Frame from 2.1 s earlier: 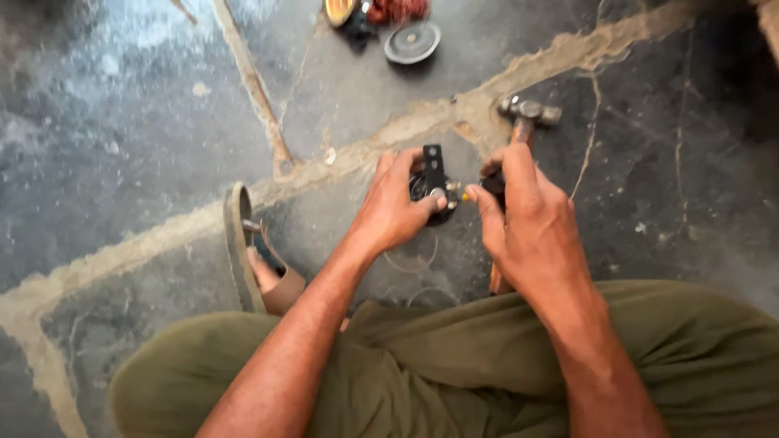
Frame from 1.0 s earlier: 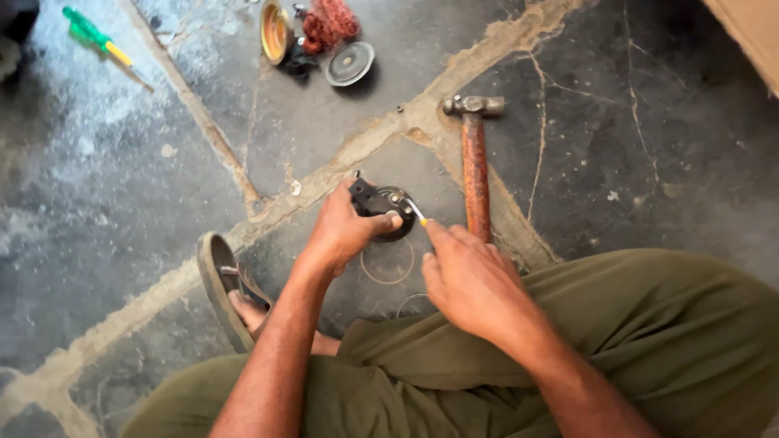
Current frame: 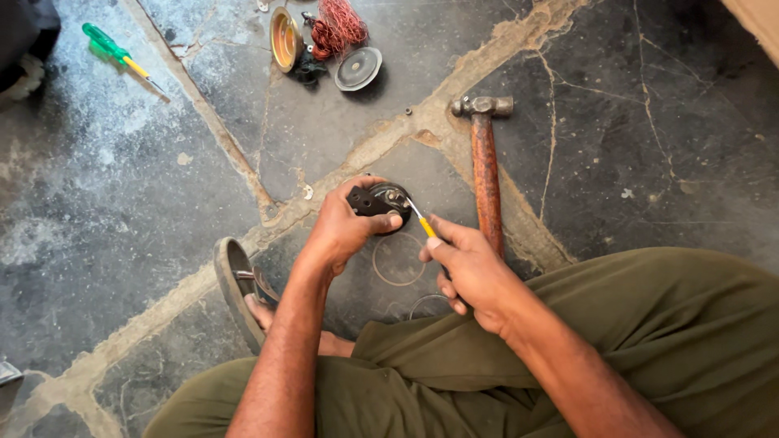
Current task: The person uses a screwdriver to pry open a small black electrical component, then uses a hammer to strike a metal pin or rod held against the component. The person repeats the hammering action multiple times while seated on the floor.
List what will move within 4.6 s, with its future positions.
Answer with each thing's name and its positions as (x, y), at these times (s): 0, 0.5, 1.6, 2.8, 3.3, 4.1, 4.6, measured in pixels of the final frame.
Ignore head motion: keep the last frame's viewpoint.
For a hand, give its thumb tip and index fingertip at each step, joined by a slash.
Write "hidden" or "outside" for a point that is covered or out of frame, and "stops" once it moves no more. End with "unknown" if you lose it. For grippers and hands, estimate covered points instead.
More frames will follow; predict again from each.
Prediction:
round black horn component with bracket: (385, 206) (393, 205) (412, 186) (415, 172) (419, 170) (440, 163) (439, 165)
black and yellow screwdriver: (432, 236) (431, 237) (457, 207) (465, 195) (464, 199) (547, 127) (510, 212)
left hand: (398, 223)/(390, 188) (408, 218)/(394, 191) (432, 208)/(420, 174) (433, 187)/(420, 152) (436, 185)/(421, 150) (458, 170)/(436, 138) (408, 193)/(379, 187)
right hand: (431, 245)/(428, 217) (431, 236)/(436, 205) (457, 220)/(459, 190) (462, 203)/(452, 180) (461, 210)/(472, 179) (528, 151)/(542, 98) (504, 208)/(504, 185)

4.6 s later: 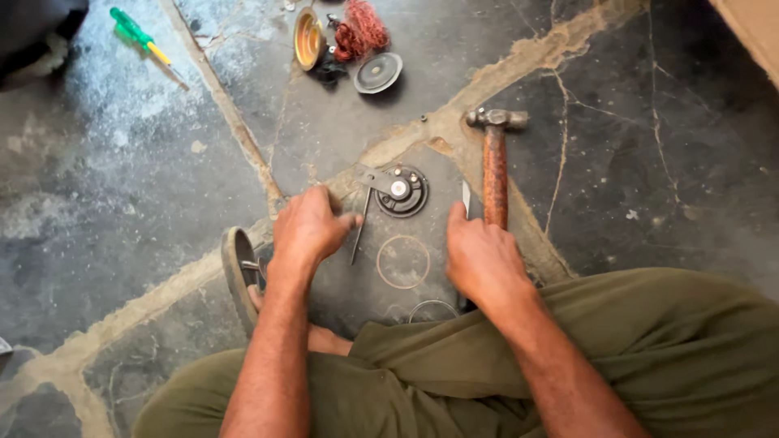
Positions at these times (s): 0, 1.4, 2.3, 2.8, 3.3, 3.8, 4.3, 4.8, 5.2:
round black horn component with bracket: (399, 191) (427, 179) (420, 203) (421, 200) (421, 195) (426, 184) (439, 177) (447, 167) (453, 154)
black and yellow screwdriver: (465, 249) (494, 242) stops
ball-peen hammer with wooden handle: (495, 185) (495, 185) (495, 185) (495, 185) (495, 185) (495, 185) (495, 185) (495, 185) (534, 155)
thin metal punch rod: (362, 225) (498, 170) (467, 186) (469, 188) (472, 193) (458, 183) (452, 182) (462, 173) (464, 162)
left hand: (363, 218)/(335, 208) (430, 194)/(409, 140) (391, 206)/(396, 185) (390, 196)/(403, 177) (383, 198)/(409, 129) (429, 186)/(388, 144) (440, 190)/(434, 137) (464, 193)/(464, 177) (463, 193)/(465, 177)
right hand: (462, 243)/(464, 218) (508, 188)/(519, 189) (483, 186)/(491, 186) (485, 184)/(490, 182) (487, 199)/(493, 196) (466, 179)/(474, 175) (454, 192)/(465, 187) (475, 168)/(493, 137) (518, 198)/(557, 145)

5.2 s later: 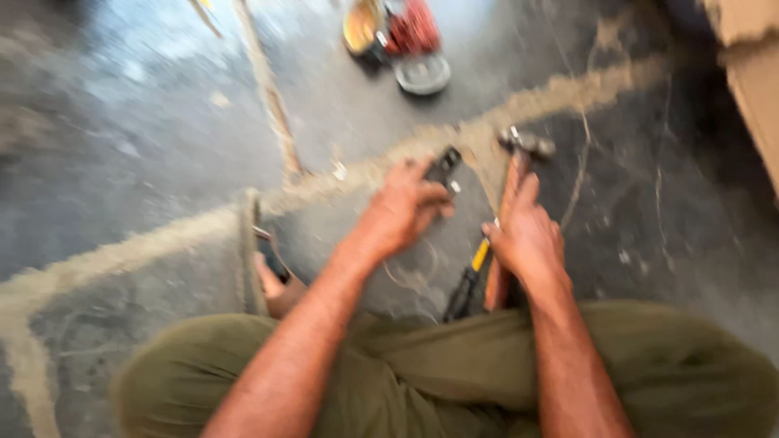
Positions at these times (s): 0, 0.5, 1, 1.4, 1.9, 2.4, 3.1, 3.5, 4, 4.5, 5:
round black horn component with bracket: (438, 178) (432, 160) (459, 136) (474, 134) (479, 127) (482, 127) (487, 118) (487, 117) (488, 121) (492, 118) (494, 118)
ball-peen hammer with wooden handle: (511, 195) (639, 97) (566, 142) (628, 124) (591, 155) (653, 112) (642, 118) (648, 109) (646, 112) outside (778, 54)
thin metal punch rod: (448, 187) (448, 177) (475, 158) (485, 153) (484, 151) (491, 146) (492, 143) (492, 143) (497, 130) (495, 135) (496, 127)
left hand: (441, 215)/(445, 201) (445, 197)/(447, 181) (472, 177)/(471, 164) (485, 174)/(483, 159) (488, 169)/(482, 156) (491, 170)/(485, 158) (494, 164)/(487, 153) (495, 163)/(489, 152) (496, 158)/(488, 149) stops
right hand: (488, 230)/(530, 189) (610, 145)/(604, 143) (554, 210)/(573, 144) (588, 206)/(618, 125) (570, 226)/(586, 154) (596, 212)/(627, 115) (585, 212)/(604, 118) (583, 202)/(613, 114) (591, 196)/(620, 107) (649, 178)/(720, 80) (645, 169)/(714, 69)

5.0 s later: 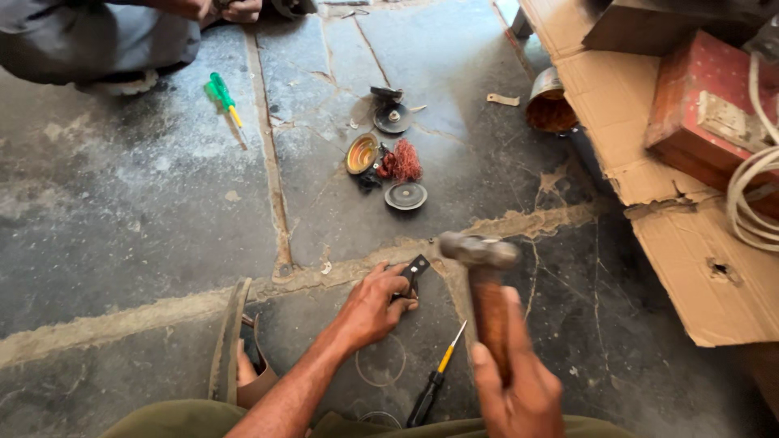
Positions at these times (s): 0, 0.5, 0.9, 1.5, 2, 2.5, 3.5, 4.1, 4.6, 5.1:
round black horn component with bracket: (410, 277) (408, 282) (408, 282) (415, 271) (422, 266) (426, 264) (430, 263) (432, 254) (436, 257) (433, 261)
ball-peen hammer with wooden handle: (491, 319) (451, 311) (452, 305) (470, 293) (497, 289) (514, 285) (480, 278) (521, 273) (534, 276) (510, 278)
thin metal punch rod: (411, 285) (409, 287) (408, 284) (410, 266) (420, 261) (424, 258) (425, 252) (428, 247) (436, 264) (437, 262)
left hand: (412, 304)/(407, 299) (410, 300)/(406, 295) (408, 302)/(405, 297) (412, 294)/(408, 287) (419, 290)/(413, 286) (424, 287)/(421, 281) (431, 280)/(428, 273) (437, 276)/(431, 269) (440, 286)/(434, 278) (434, 287)/(431, 277)
right hand: (483, 346)/(516, 288) (449, 340)/(467, 277) (450, 340)/(466, 277) (465, 324)/(486, 266) (491, 321)/(524, 266) (501, 314)/(542, 255) (481, 311)/(495, 248) (512, 292)/(530, 254) (529, 283)/(533, 257) (504, 306)/(536, 242)

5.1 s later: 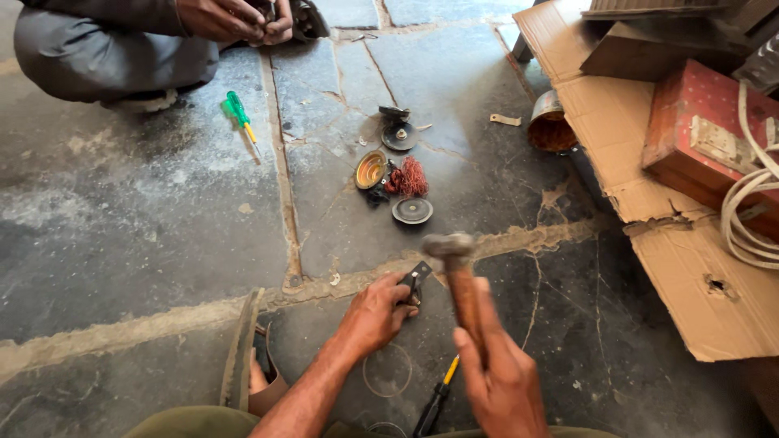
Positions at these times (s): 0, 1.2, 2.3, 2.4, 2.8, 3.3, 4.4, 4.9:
ball-peen hammer with wooden handle: (465, 307) (450, 317) (477, 298) (454, 308) (450, 309) (451, 308) (479, 297) (513, 296)
thin metal punch rod: (415, 288) (416, 291) (419, 282) (403, 277) (402, 274) (411, 281) (431, 277) (418, 275)
left hand: (411, 311)/(409, 301) (415, 309)/(411, 301) (414, 309)/(411, 299) (413, 307)/(411, 296) (413, 304)/(411, 294) (413, 305)/(408, 298) (416, 305)/(417, 291) (421, 295)/(417, 286)
right hand: (460, 331)/(487, 276) (449, 345)/(463, 291) (464, 323)/(483, 267) (456, 338)/(468, 291) (451, 339)/(461, 284) (451, 339)/(464, 285) (475, 323)/(500, 274) (505, 309)/(523, 273)

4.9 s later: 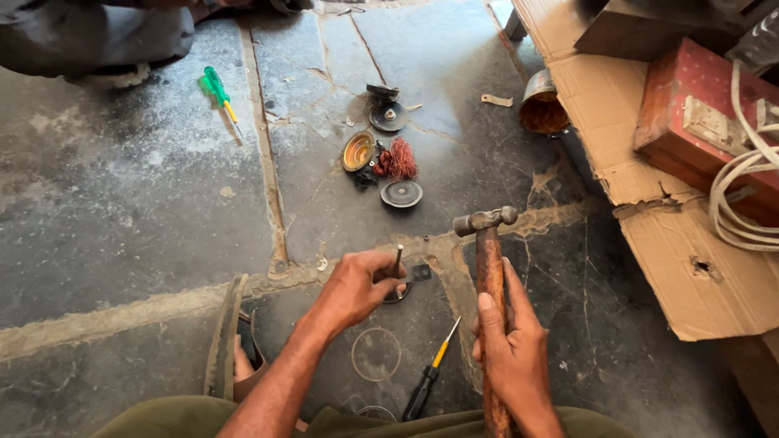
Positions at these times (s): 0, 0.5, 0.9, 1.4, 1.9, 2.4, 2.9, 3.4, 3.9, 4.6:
round black horn component with bracket: (397, 285) (398, 281) (400, 276) (394, 286) (398, 282) (399, 277) (402, 275) (402, 273) stops
ball-peen hammer with wooden handle: (491, 285) (483, 286) (480, 285) (443, 301) (457, 296) (463, 296) (454, 303) (465, 303) (475, 304) (453, 290)
left hand: (401, 285)/(397, 276) (403, 292)/(398, 281) (408, 293)/(397, 281) (396, 302)/(390, 290) (411, 296)/(404, 287) (408, 290)/(399, 285) (405, 284)/(397, 282) (408, 282)/(400, 279) stops
right hand: (482, 298)/(501, 262) (475, 303)/(495, 263) (474, 306)/(496, 263) (440, 322)/(458, 269) (450, 317)/(471, 264) (459, 320)/(480, 268) (453, 332)/(473, 275) (460, 332)/(485, 277) (464, 328)/(499, 276) (451, 320)/(469, 262)

